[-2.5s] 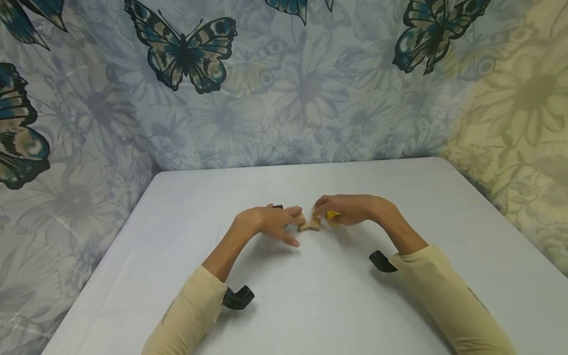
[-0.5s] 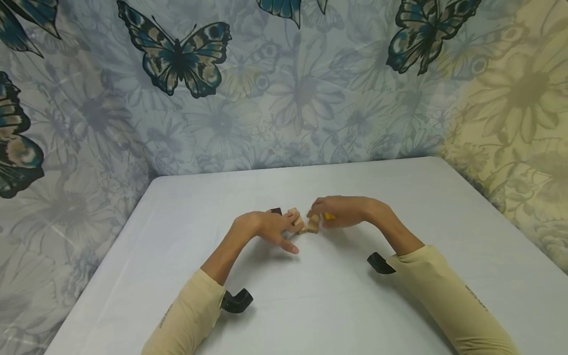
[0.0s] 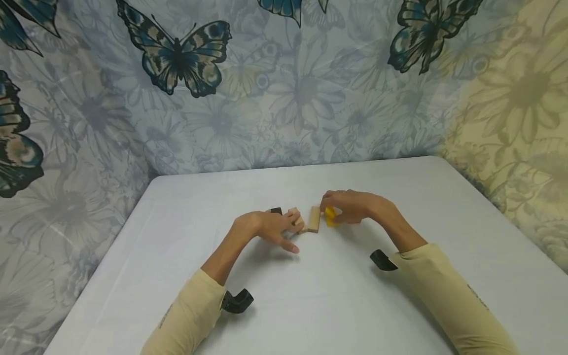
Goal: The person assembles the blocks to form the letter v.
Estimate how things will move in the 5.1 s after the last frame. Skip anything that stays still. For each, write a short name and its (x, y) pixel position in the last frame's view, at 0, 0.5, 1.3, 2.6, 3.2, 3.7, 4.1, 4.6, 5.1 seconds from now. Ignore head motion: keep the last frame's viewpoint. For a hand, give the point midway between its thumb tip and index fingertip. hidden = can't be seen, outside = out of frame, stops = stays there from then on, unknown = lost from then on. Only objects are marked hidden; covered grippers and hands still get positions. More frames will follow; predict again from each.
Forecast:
yellow block: (330, 216) (330, 217) (331, 201) (319, 183) (318, 195) (316, 199) stops
right hand: (335, 221) (336, 222) (338, 206) (325, 189) (325, 199) stops

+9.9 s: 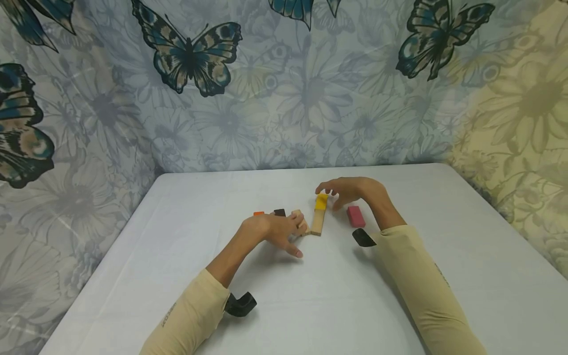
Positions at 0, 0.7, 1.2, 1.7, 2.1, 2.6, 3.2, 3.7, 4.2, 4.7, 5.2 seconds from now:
pink block: (356, 216) (356, 216) (356, 216) (356, 216) (349, 198) (335, 185) (328, 184) (324, 187) stops
right hand: (332, 203) (359, 218) (362, 224) (362, 223) (354, 203) (340, 189) (332, 186) (330, 190) stops

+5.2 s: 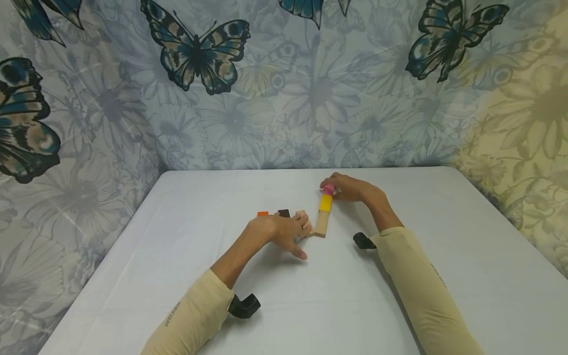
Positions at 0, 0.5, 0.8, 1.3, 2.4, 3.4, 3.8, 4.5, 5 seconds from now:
dark brown block: (284, 213) (284, 213) (284, 213) (284, 213) (284, 213) (284, 213) (288, 220) (289, 212) (297, 200)

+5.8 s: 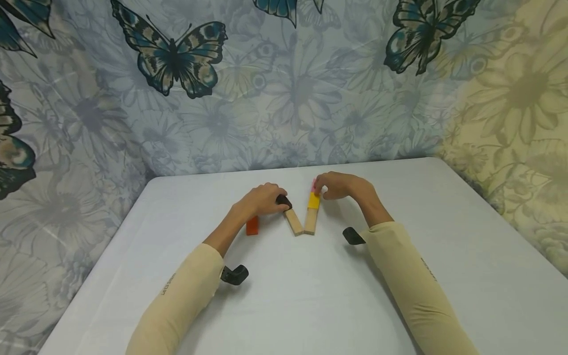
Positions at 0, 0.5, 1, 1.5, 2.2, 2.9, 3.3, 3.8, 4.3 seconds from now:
left hand: (295, 203) (295, 205) (297, 207) (297, 207) (296, 207) (297, 205) (283, 202) (272, 219) (265, 229)

